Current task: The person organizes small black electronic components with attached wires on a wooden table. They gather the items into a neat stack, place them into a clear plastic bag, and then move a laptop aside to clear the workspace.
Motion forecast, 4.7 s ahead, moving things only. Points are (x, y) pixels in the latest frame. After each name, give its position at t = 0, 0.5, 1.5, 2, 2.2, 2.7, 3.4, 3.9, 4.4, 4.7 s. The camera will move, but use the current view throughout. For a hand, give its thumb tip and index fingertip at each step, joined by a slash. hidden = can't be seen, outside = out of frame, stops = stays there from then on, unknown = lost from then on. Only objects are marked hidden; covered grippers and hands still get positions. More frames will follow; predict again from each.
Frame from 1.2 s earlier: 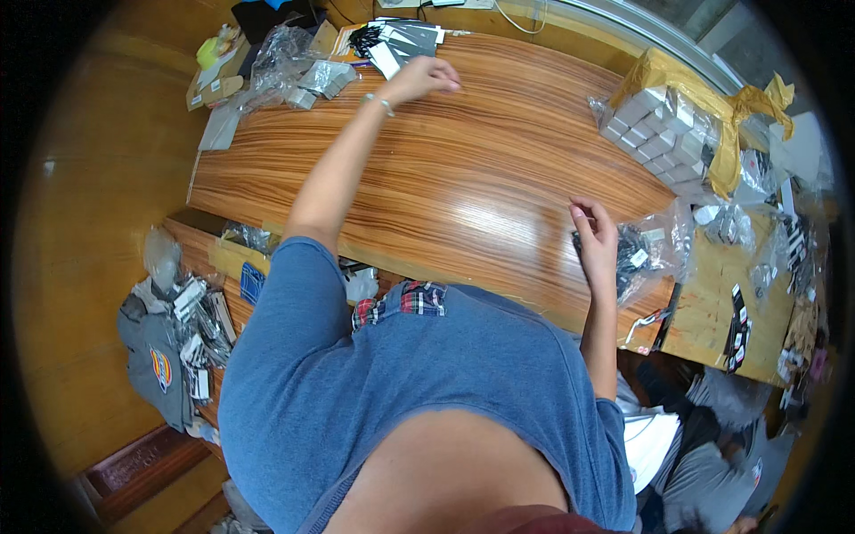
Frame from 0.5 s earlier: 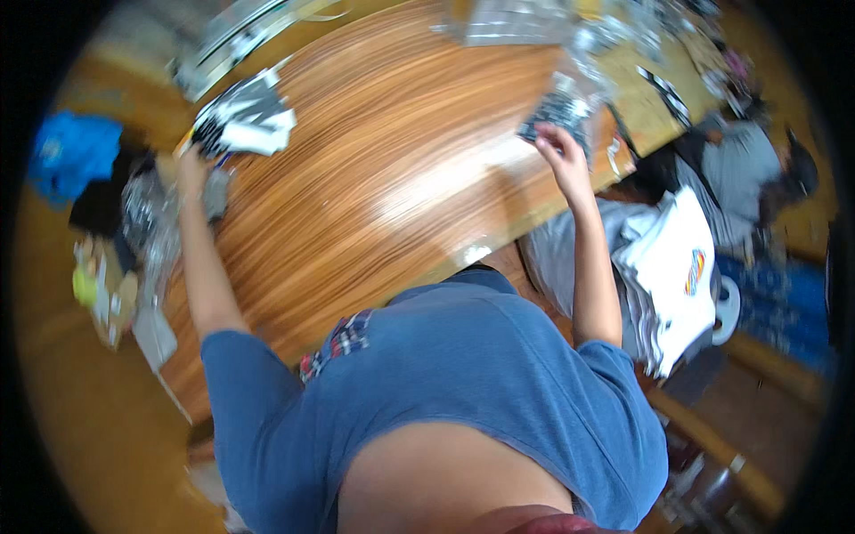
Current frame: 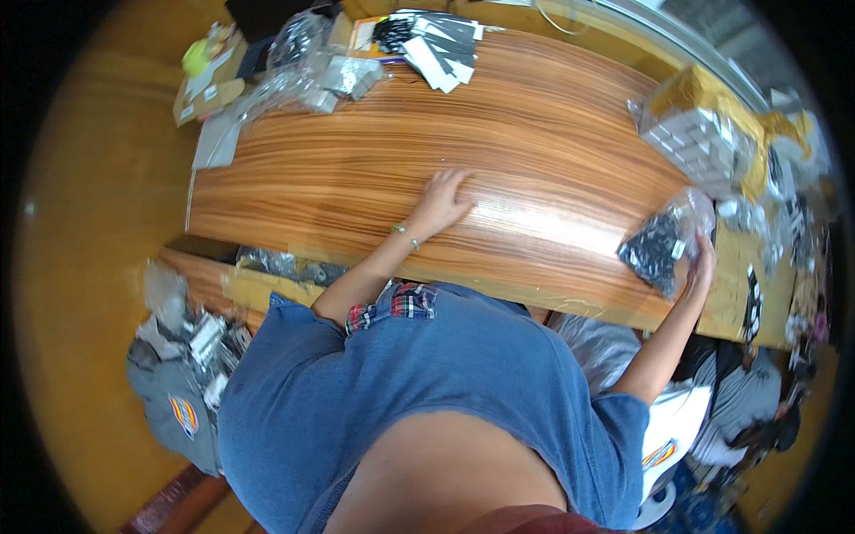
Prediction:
clear bag of small black components: (665, 243) (497, 188) (338, 170) stops
tablet laptop with dark keyboard cover: (267, 24) (267, 24) (281, 28) (280, 28) (282, 30) (281, 36) (279, 34) (238, 39) (224, 172) (233, 250)
black smartphone: hidden hidden (269, 58) (301, 53) (283, 77) (279, 157) (271, 158) stops
left hand: (477, 201)/(473, 172) (521, 209)/(521, 179) (279, 95)/(271, 77) (287, 79)/(287, 44) (277, 104)/(268, 72) (289, 184)/(267, 161) (226, 29)/(227, 8) (221, 87)/(206, 98) (223, 241)/(218, 226) (214, 263)/(231, 245)
right hand: (700, 230)/(697, 225) (499, 186)/(498, 172) outside (305, 14)/(286, 14) (298, 16)/(281, 15) outside (268, 3)/outside (208, 13)/(205, 1) (195, 104)/(192, 96) (226, 237)/(218, 229)

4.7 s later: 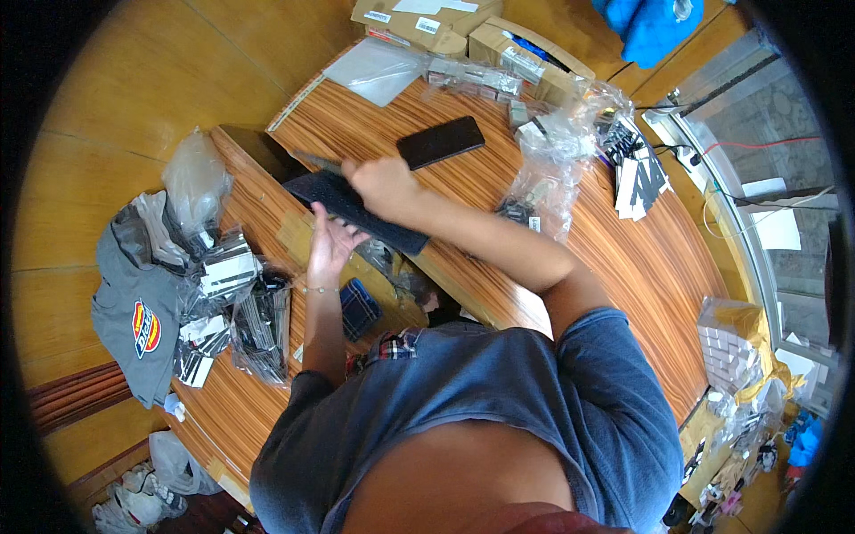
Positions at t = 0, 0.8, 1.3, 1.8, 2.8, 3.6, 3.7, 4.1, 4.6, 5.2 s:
tablet laptop with dark keyboard cover: (350, 203) (354, 132) (383, 182) (415, 157) stops
black smartphone: (440, 142) (457, 144) (427, 150) (461, 144) stops
clear plastic bag of grey label stacks: (564, 127) (564, 127) (564, 127) (564, 127) (573, 141) (535, 170) (541, 166) (555, 141) (543, 153) (570, 116)
left hand: (319, 201)/(344, 192) (341, 131)/(341, 120) (402, 217)/(410, 193) (436, 108)/(436, 94) (567, 171)/(572, 161) (533, 52)/(533, 49) (543, 60)/(543, 52) (561, 52)/(562, 38) (535, 69)/(536, 65) outside
right hand: (365, 189)/(360, 173) (441, 163)/(458, 128) (412, 174)/(428, 133) (459, 235)/(439, 203) (570, 209)/(568, 174) (580, 156)/(581, 153) (583, 147)/(584, 145) (564, 45)/(563, 46) (543, 72)/(547, 68) (607, 58)/(604, 52)

